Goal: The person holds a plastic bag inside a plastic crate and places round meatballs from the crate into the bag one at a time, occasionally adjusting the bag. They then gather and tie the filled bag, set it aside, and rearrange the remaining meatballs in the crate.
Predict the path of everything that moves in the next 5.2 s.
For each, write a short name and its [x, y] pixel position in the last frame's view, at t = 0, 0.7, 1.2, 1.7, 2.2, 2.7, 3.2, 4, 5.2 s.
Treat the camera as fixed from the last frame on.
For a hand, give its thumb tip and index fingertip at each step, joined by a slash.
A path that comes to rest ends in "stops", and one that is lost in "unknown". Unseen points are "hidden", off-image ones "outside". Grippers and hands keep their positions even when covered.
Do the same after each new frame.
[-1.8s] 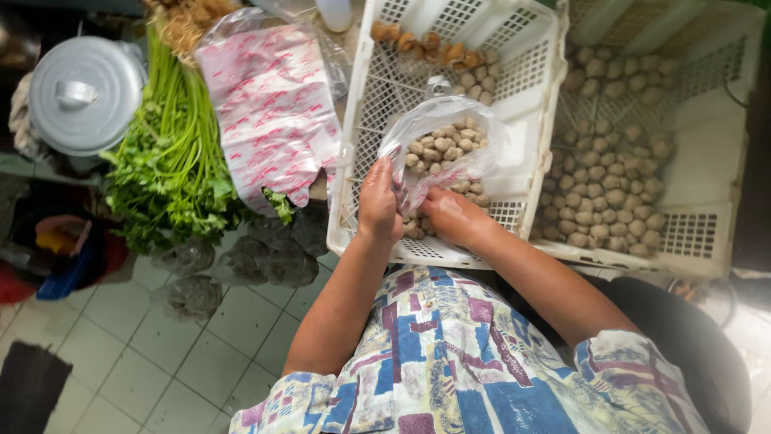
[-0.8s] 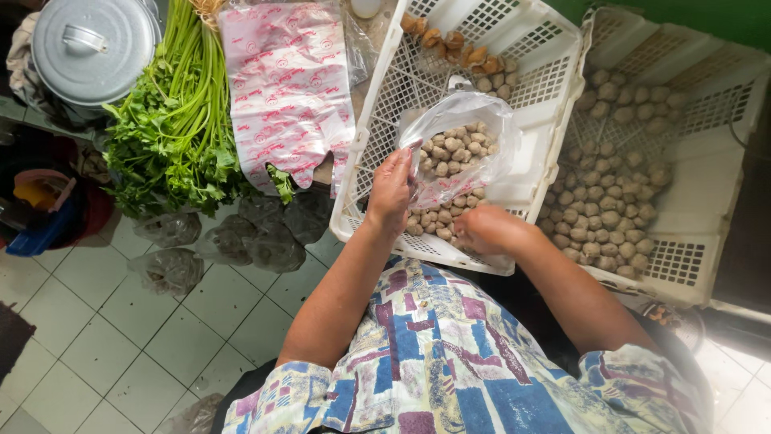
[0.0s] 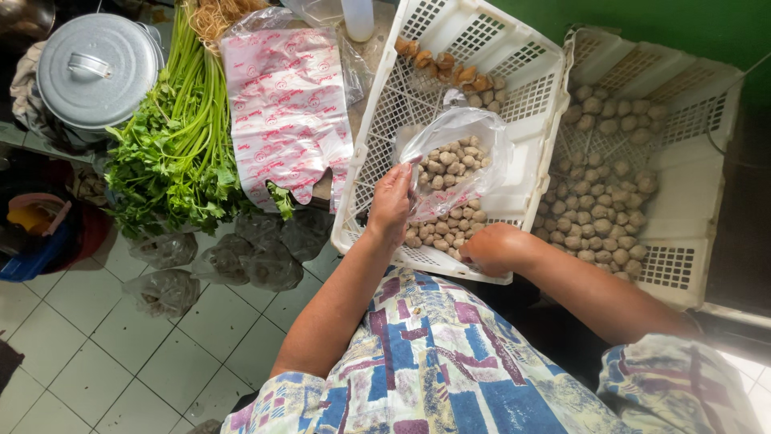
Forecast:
right hand: [494, 266]/[474, 262] [475, 228]/[464, 214] [470, 262]/[448, 253] [474, 184]/[473, 185] [474, 246]/[469, 240] [471, 248]/[463, 240] [471, 253]/[459, 243] [453, 239]/[446, 233] [460, 171]/[459, 153]

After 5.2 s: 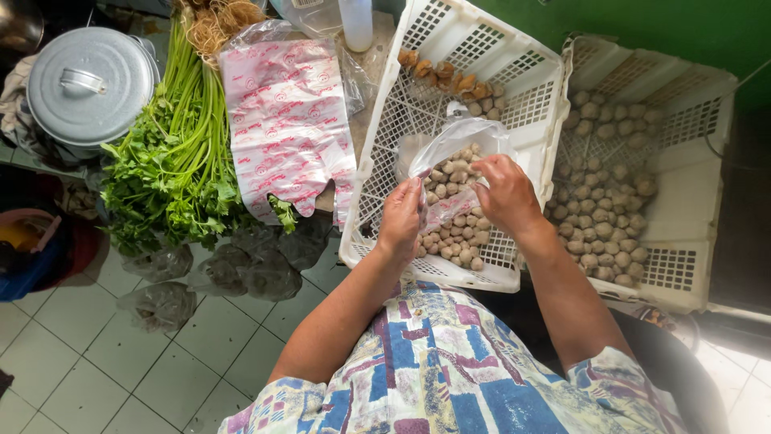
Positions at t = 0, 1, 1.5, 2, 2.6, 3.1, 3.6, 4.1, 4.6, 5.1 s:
clear plastic bag of meatballs: [458, 169] [474, 165] [487, 163] [472, 170] [453, 170] [450, 171] [453, 171] stops
left hand: [416, 181]/[430, 172] [432, 181]/[432, 176] [429, 163]/[427, 155] [426, 188]/[417, 193] [407, 187]/[396, 191] [410, 189]/[398, 195] [411, 188]/[398, 192] [416, 185]/[400, 189] stops
right hand: [472, 184]/[472, 165] [482, 188]/[480, 173] [487, 247]/[481, 243] [455, 250]/[449, 245] [448, 246]/[441, 240] [456, 262]/[447, 257] [445, 238]/[435, 232] [428, 258]/[430, 257] [463, 237]/[450, 224] [459, 247]/[451, 239]

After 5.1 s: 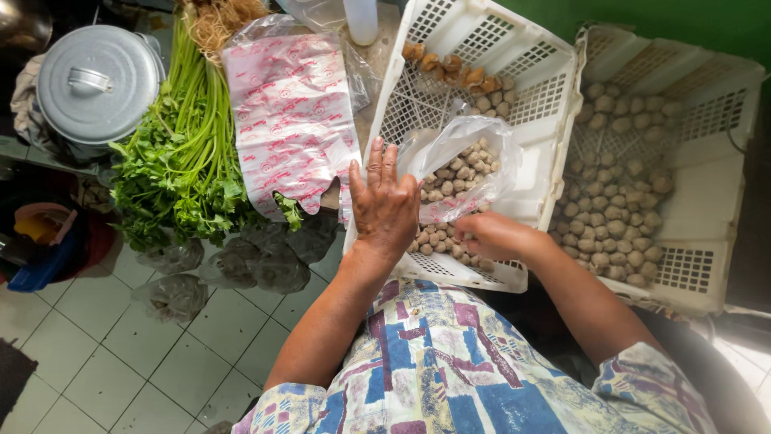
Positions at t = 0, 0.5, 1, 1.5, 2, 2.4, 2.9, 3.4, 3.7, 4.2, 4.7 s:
clear plastic bag of meatballs: [463, 169] [462, 170] [462, 170] [467, 167] [469, 168] [464, 174] [458, 170] [471, 168] [481, 166] [486, 155] [469, 161]
left hand: [420, 184]/[406, 186] [420, 185]/[407, 187] [418, 186]/[406, 187] [424, 182]/[410, 184] [425, 186]/[411, 187] [419, 188]/[407, 188] [416, 186]/[403, 189] [423, 182]/[410, 185] [431, 181]/[417, 183] [432, 176]/[427, 175] [415, 132]/[422, 143]
right hand: [465, 248]/[457, 240] [438, 246]/[424, 227] [435, 248]/[431, 229] [452, 230]/[438, 212] [448, 236]/[438, 229] [437, 230]/[447, 232] [459, 244]/[451, 230] [443, 243]/[436, 235] [450, 244]/[449, 243] [469, 163]/[469, 130] [503, 173]/[503, 146]

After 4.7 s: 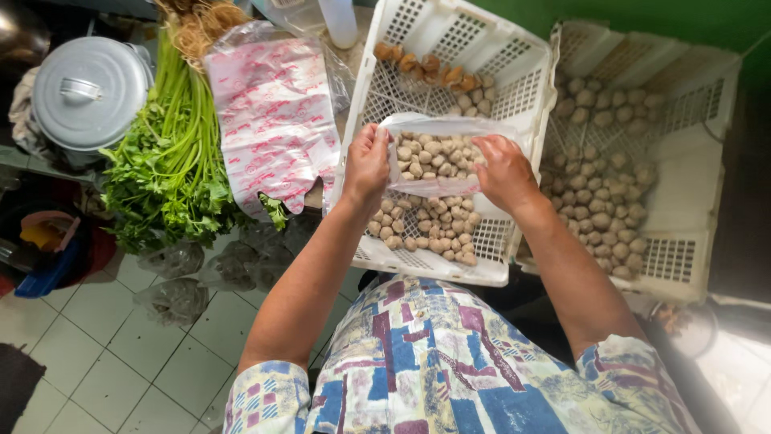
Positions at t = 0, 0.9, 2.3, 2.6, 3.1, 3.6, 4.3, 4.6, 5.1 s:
left hand: [384, 129]/[391, 139] [381, 151]/[396, 146] [389, 162]/[404, 159] [387, 161]/[401, 159] stops
right hand: [474, 166]/[472, 140] [385, 248]/[371, 232] [431, 233]/[420, 226] [442, 252]/[437, 239] [430, 238]/[423, 230] [423, 211]/[422, 203] [431, 239]/[421, 223] [413, 248]/[406, 240] [426, 244]/[420, 243]

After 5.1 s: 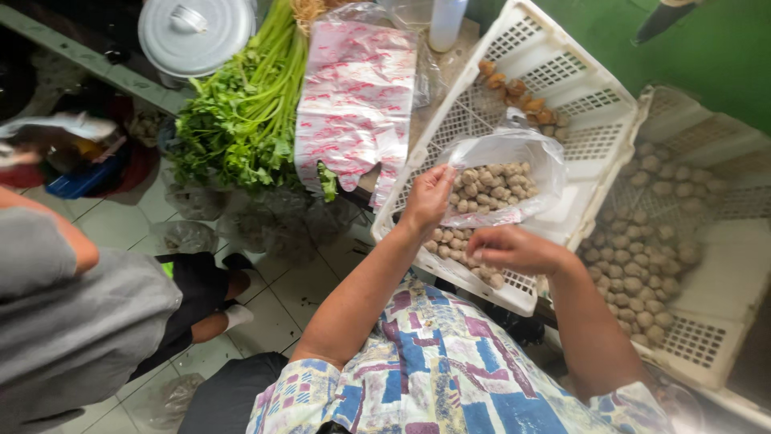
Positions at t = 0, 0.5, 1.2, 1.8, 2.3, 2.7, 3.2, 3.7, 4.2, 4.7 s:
clear plastic bag of meatballs: [499, 180] [504, 183] [502, 184] [499, 185] [498, 184] [502, 185] [514, 174] [513, 180] [495, 185] [486, 179]
left hand: [456, 166]/[468, 167] [455, 173]/[469, 172] [456, 174]/[471, 171] [453, 170]/[468, 170] [452, 174]/[465, 175] [446, 174]/[453, 179] [456, 171]/[465, 171] [459, 173]/[470, 174] [441, 178]/[450, 181] [435, 176]/[444, 179]
right hand: [472, 257]/[464, 256] [484, 257]/[478, 242] [492, 237]/[490, 228] [479, 245]/[477, 248] [487, 241]/[481, 229] [487, 250]/[487, 247] [512, 233]/[510, 210] [475, 234]/[469, 229] [457, 239]/[445, 220] [469, 223]/[475, 195]

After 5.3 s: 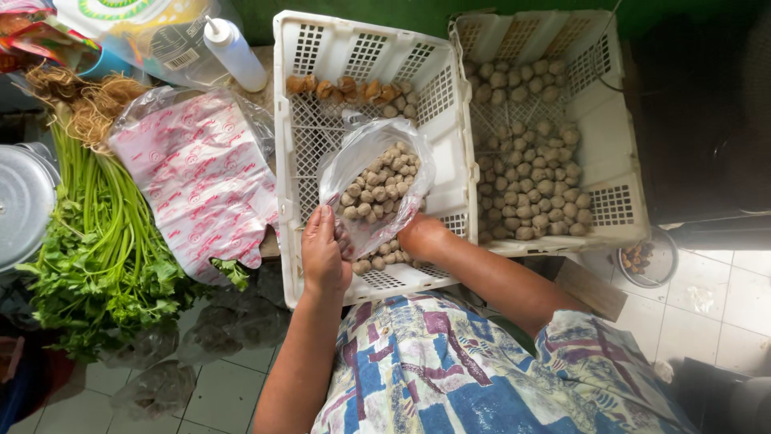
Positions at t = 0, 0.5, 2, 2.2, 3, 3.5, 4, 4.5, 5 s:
left hand: [327, 210]/[335, 208] [336, 218]/[344, 212] [338, 224]/[346, 212] [339, 222]/[348, 211] [335, 224]/[343, 215] stops
right hand: [404, 234]/[402, 230] [407, 232]/[399, 220] [428, 252]/[416, 246] [405, 245]/[388, 232] [394, 261]/[381, 245] [412, 235]/[404, 230] [429, 248]/[413, 237] [414, 241]/[392, 235] [375, 248]/[359, 240]

